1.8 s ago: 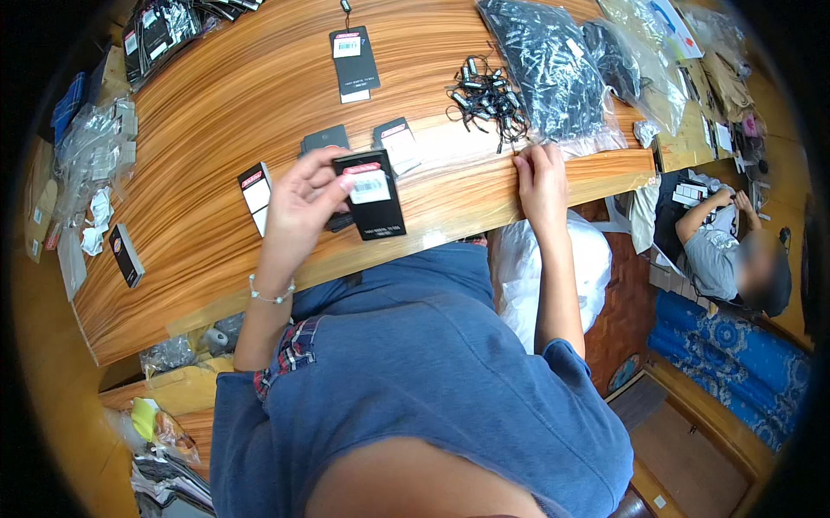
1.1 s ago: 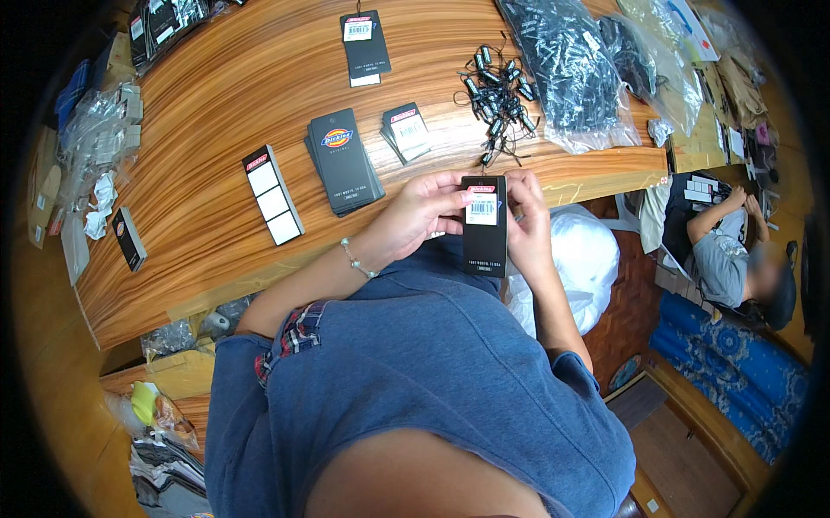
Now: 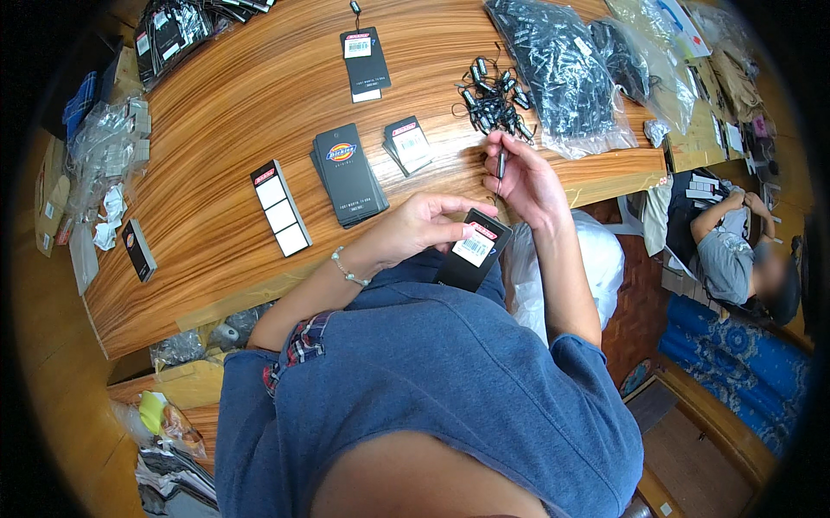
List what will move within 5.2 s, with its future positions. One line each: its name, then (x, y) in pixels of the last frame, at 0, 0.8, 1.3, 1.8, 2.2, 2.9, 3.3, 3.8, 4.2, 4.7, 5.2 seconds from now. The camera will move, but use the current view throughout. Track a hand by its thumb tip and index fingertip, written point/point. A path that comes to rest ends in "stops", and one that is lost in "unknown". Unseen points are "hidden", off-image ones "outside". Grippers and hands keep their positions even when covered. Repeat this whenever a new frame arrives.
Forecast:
black hang tag set with barcode label: (472, 250) (455, 244) (461, 238) (468, 211) (462, 203) (451, 215) (451, 210) (425, 206) (352, 194) (225, 202) (188, 227)
black string tag fastener: (501, 164) (488, 146) (487, 140) (485, 149) (481, 152) (478, 163) (484, 147) hidden hidden hidden hidden
left hand: (476, 231)/(495, 212) (459, 221)/(479, 197) (466, 214)/(486, 195) (471, 191)/(495, 172) (464, 186)/(483, 167) (452, 196)/(473, 178) (449, 190)/(469, 172) (429, 188)/(444, 167) (340, 168)/(352, 136) (193, 179)/(175, 146) (158, 212)/(152, 190)
right hand: (509, 137)/(491, 138) (498, 145)/(480, 147) (493, 148)/(488, 118) (503, 140)/(507, 127) (495, 130)/(491, 131) (547, 101)/(532, 97) (568, 86)/(544, 82) (599, 96)/(582, 88) (607, 83)/(590, 77) (595, 47)/(578, 44) (571, 7)/(556, 9)

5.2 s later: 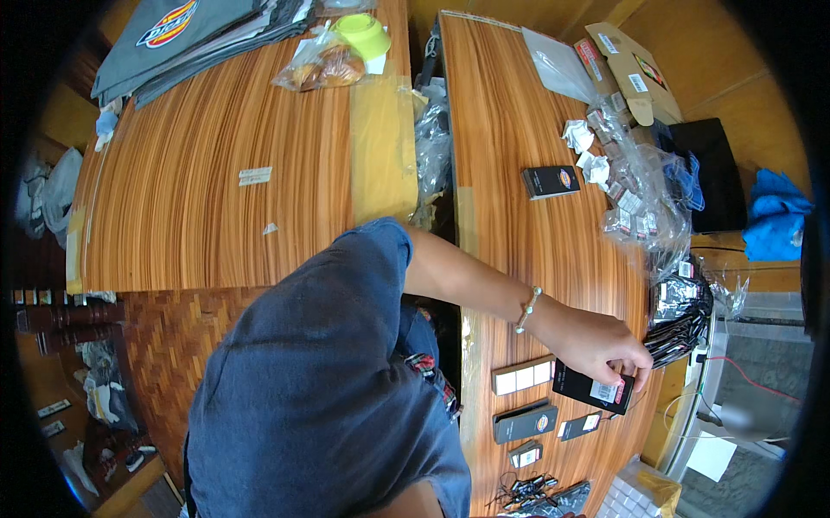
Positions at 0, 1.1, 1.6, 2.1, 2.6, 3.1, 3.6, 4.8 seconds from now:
black hang tag set with barcode label: (593, 386) (602, 334) (600, 308) (563, 302) (561, 244) (553, 247) stops
left hand: (619, 383)/(630, 385) (622, 314)/(643, 300) (623, 285)/(640, 275) (582, 286)/(591, 278) (583, 237)/(587, 231) (578, 240)/(583, 234) stops

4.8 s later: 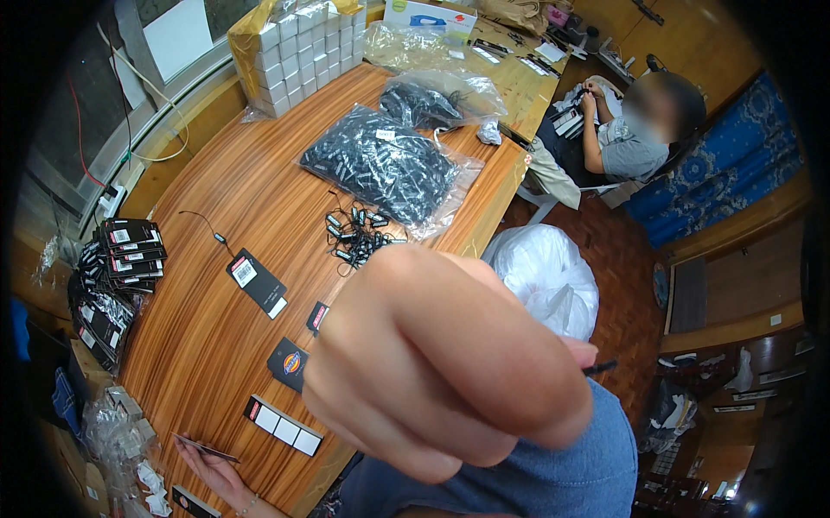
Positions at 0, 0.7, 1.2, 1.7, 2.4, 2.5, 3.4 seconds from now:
black string tag fastener: (598, 368) (618, 345) (615, 339) (519, 390) (294, 447) (285, 440) hidden
right hand: (618, 357)/(569, 436) (626, 337)/(585, 431) (614, 335)/(589, 428) (606, 349)/(582, 437) (328, 454)/(336, 517) (309, 452)/outside (553, 503)/(505, 483)

